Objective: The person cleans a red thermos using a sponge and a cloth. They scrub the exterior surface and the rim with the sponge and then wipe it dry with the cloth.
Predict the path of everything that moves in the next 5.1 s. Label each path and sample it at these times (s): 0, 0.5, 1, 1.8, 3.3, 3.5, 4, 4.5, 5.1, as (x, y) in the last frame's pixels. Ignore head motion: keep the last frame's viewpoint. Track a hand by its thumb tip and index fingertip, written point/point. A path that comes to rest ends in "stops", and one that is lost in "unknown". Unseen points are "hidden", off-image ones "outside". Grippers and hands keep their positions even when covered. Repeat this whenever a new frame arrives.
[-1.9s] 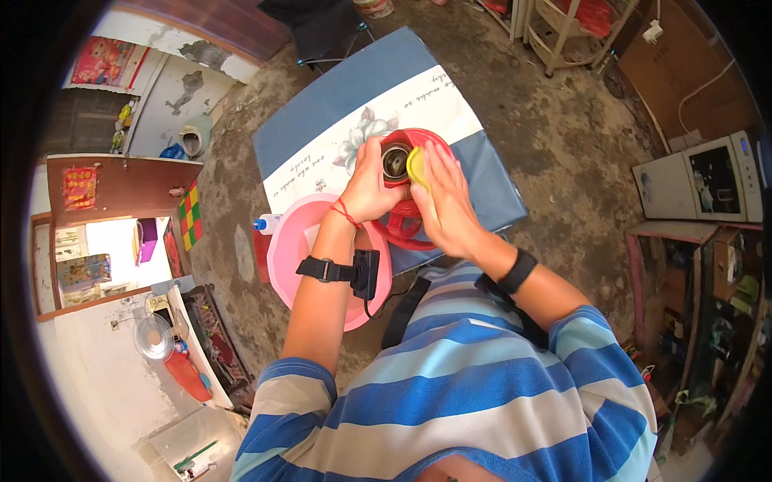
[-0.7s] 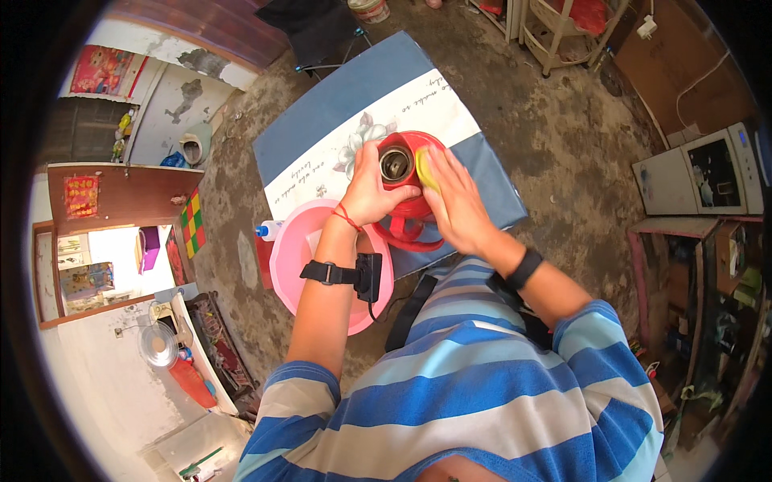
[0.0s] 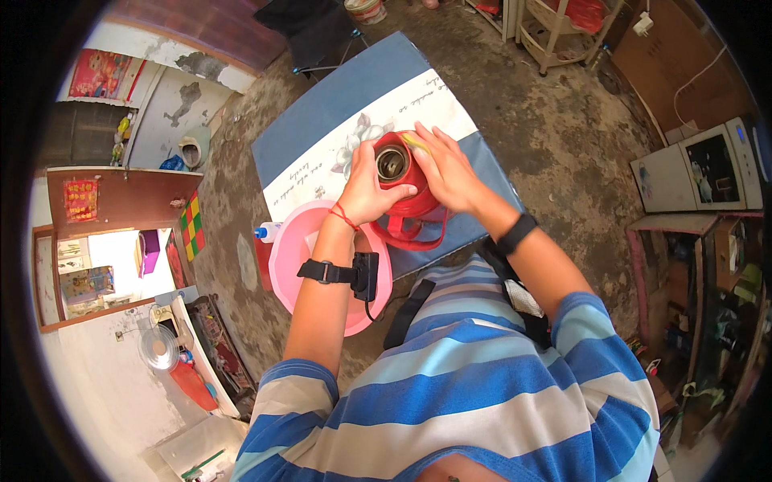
round yellow sponge: (415, 145) (427, 126) (404, 136) (421, 165) (419, 155) (416, 156) (432, 172) (443, 188) (435, 167)
left hand: (413, 189)/(387, 141) (411, 190)/(386, 143) (412, 191)/(388, 145) (414, 192)/(390, 146) (424, 176)/(373, 157) (416, 186)/(366, 145) (419, 196)/(387, 139) stops
right hand: (417, 159)/(412, 134) (429, 124)/(420, 121) (412, 140)/(402, 129) (424, 176)/(414, 151) (429, 165)/(409, 144) (430, 183)/(416, 153) (443, 198)/(430, 165) (446, 212)/(432, 178) (440, 192)/(427, 161)

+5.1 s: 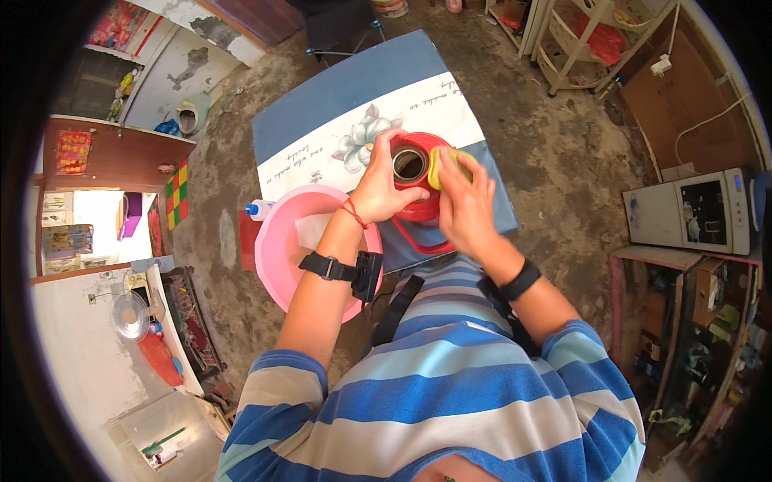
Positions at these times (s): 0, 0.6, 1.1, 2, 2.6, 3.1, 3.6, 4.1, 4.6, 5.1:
red thermos: (420, 178) (419, 178) (419, 177) (425, 193) (417, 187) (420, 179) (419, 185) (421, 190) stops
round yellow sponge: (445, 167) (435, 160) (434, 166) (446, 188) (435, 155) (422, 204) (443, 164) (425, 148) stops
left hand: (426, 194)/(402, 132) (422, 195)/(402, 134) (423, 192)/(403, 132) (426, 146)/(423, 137) (402, 150)/(390, 142) (400, 151)/(393, 149) stops
right hand: (446, 193)/(438, 160) (439, 177)/(433, 146) (437, 175)/(427, 147) (448, 207)/(445, 176) (443, 168)/(434, 143) (430, 229)/(415, 207) (438, 188)/(432, 160) (439, 158)/(424, 144) (436, 169)/(423, 149) (435, 167)/(427, 144)

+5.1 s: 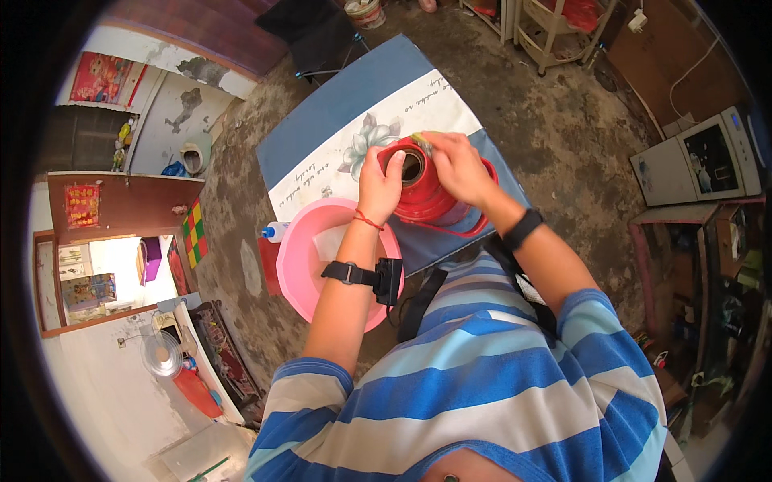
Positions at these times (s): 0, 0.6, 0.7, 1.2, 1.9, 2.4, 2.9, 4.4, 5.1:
red thermos: (426, 186) (421, 181) (425, 178) (414, 177) (429, 182) (432, 192) (429, 189) (424, 192) (417, 199)
round yellow sponge: (423, 145) (431, 194) (424, 191) (413, 186) (417, 198) (385, 178) (391, 177) (389, 183) (391, 158)
left hand: (400, 151)/(393, 152) (404, 148)/(404, 147) (407, 144)/(409, 147) (371, 155)/(374, 152) (461, 193)/(410, 185) (402, 173)/(391, 157) (420, 176)/(391, 163) (404, 191)/(397, 171) (393, 165)/(395, 150)
right hand: (434, 161)/(422, 141) (440, 218)/(414, 203) (431, 216)/(404, 202) (426, 208)/(402, 198) (397, 137)/(398, 138) (399, 135)/(401, 141) (402, 130)/(405, 138) (414, 140)/(406, 123) (406, 143)/(401, 123)

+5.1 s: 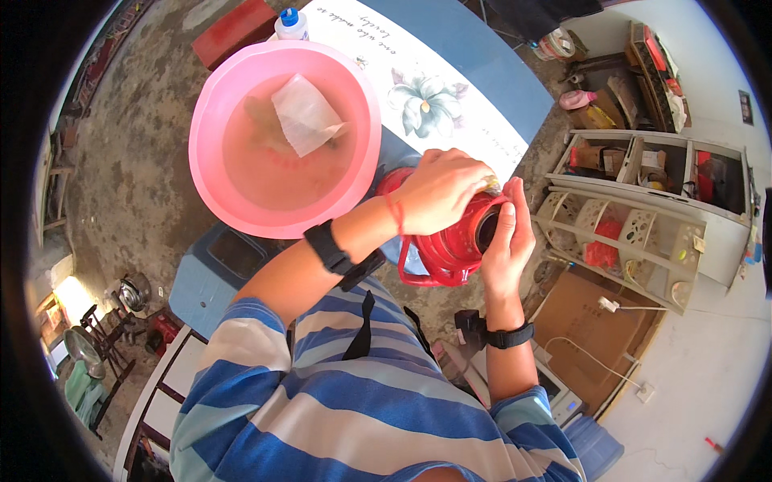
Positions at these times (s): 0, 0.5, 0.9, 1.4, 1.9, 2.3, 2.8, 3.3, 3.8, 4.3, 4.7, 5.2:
red thermos: (444, 227) (452, 221) (448, 223) (443, 224) (443, 224) (444, 219) (450, 219) (450, 216) (480, 234) (461, 222) (453, 213) (452, 215)
round yellow sponge: (481, 182) (439, 197) (454, 180) (463, 174) (451, 193) (421, 202) (416, 201) (410, 220) (483, 274) (457, 250) (459, 243) (451, 267)
left hand: (475, 187)/(491, 184) (431, 214)/(450, 202) (457, 198)/(473, 184) (469, 199)/(491, 193) (444, 215)/(468, 206) (419, 237)/(441, 223) (420, 233)/(438, 220) (415, 241)/(427, 229) (467, 267)/(479, 250) (494, 199)/(484, 183) (485, 188)/(472, 178) (497, 192)/(483, 173)
right hand: (510, 206)/(520, 182) (512, 204)/(521, 181) (514, 203)/(521, 180) (507, 204)/(518, 180) (510, 197)/(519, 175) (509, 195)/(517, 173) (507, 190)/(513, 169) (502, 187)/(510, 165) (475, 283)/(492, 245) (443, 267)/(464, 242) (448, 258)/(467, 239) (440, 281)/(457, 268)

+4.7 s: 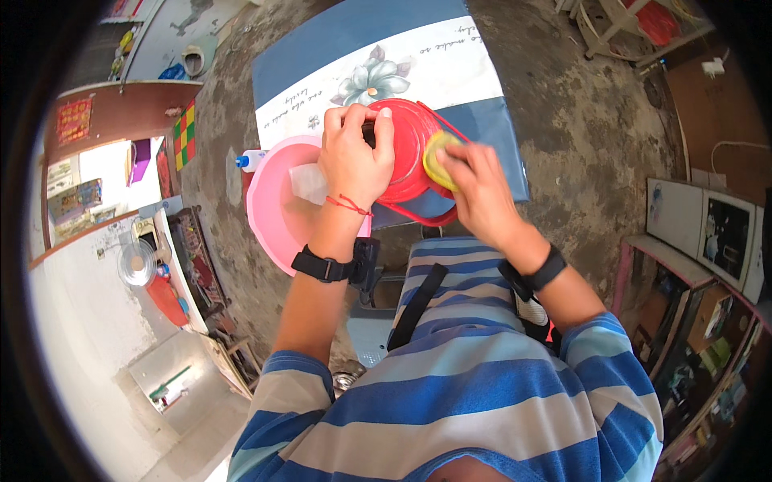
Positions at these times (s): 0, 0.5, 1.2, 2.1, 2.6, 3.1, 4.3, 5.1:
red thermos: (403, 151) (411, 150) (413, 149) (419, 152) (418, 151) (413, 137) (430, 130) (416, 131)
round yellow sponge: (444, 160) (458, 185) (456, 170) (467, 184) (510, 166) (487, 184) (470, 116) (470, 118)
left hand: (388, 114)/(380, 119) (403, 101)/(389, 102) (405, 97)/(390, 98) (399, 98)/(384, 100) (396, 102)/(376, 86) (371, 112)/(361, 105) (402, 145)/(390, 158) (398, 124)/(393, 146)
right hand: (454, 180)/(443, 152) (468, 203)/(457, 182) (448, 195)/(449, 169) (448, 204)/(467, 175) (511, 163)/(508, 151) (481, 173)/(489, 161) (470, 126)/(459, 111) (459, 131)/(458, 103)

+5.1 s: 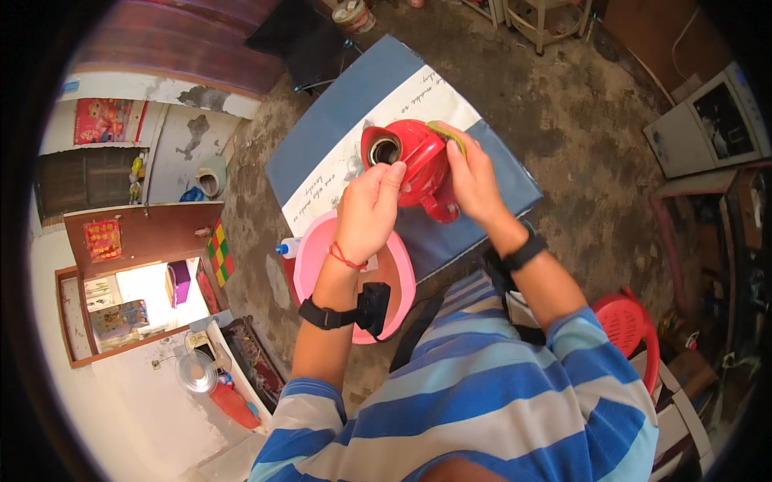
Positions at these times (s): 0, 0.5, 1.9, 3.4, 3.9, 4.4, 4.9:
red thermos: (413, 165) (403, 170) (403, 213) (405, 218) (405, 217) (414, 210) (410, 207)
round yellow sponge: (449, 137) (447, 149) (425, 126) (403, 175) (387, 168) (379, 158) (384, 135)
left hand: (394, 162)/(400, 186) (386, 178)/(385, 199) (355, 176)/(419, 194) (384, 146)/(412, 153) (342, 139)/(427, 158) (338, 138)/(419, 137) (318, 153)/(395, 136)
right hand: (445, 152)/(435, 131) (444, 164)/(439, 135) (434, 133)/(422, 129) (399, 228)/(377, 214) (393, 171)/(376, 168) (388, 164)/(376, 157) (390, 145)/(381, 138)

